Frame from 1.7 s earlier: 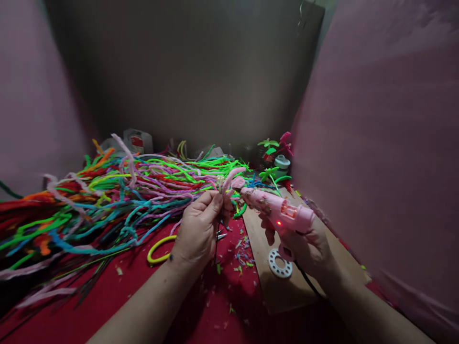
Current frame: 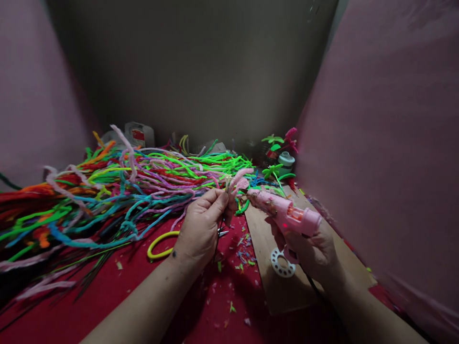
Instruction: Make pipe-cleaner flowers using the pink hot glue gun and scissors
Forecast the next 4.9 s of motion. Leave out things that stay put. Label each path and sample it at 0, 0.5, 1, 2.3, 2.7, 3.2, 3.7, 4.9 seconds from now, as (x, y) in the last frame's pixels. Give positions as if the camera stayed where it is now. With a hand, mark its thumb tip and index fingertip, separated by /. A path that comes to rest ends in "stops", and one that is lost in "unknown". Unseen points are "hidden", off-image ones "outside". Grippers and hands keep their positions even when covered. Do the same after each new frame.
pink hot glue gun: (287, 213) (286, 215) (286, 216) (345, 241) stops
pink pipe-cleaner flower: (235, 183) (235, 183) (235, 183) (247, 186) (257, 191) (258, 193) (257, 194) (261, 199)
left hand: (231, 193)/(234, 204) (233, 192)/(235, 204) (234, 192)/(234, 203) (245, 198)/(243, 209) (252, 204)/(254, 215) (249, 205)/(253, 205) (251, 210)/(251, 215) (262, 216)/(258, 226)
right hand: (282, 230)/(271, 206) (278, 230)/(263, 211) (278, 232)/(266, 209) (272, 213)/(263, 207) (256, 203)/(255, 208) (255, 207)/(255, 212) (254, 209)/(256, 213) (260, 216)/(267, 215)

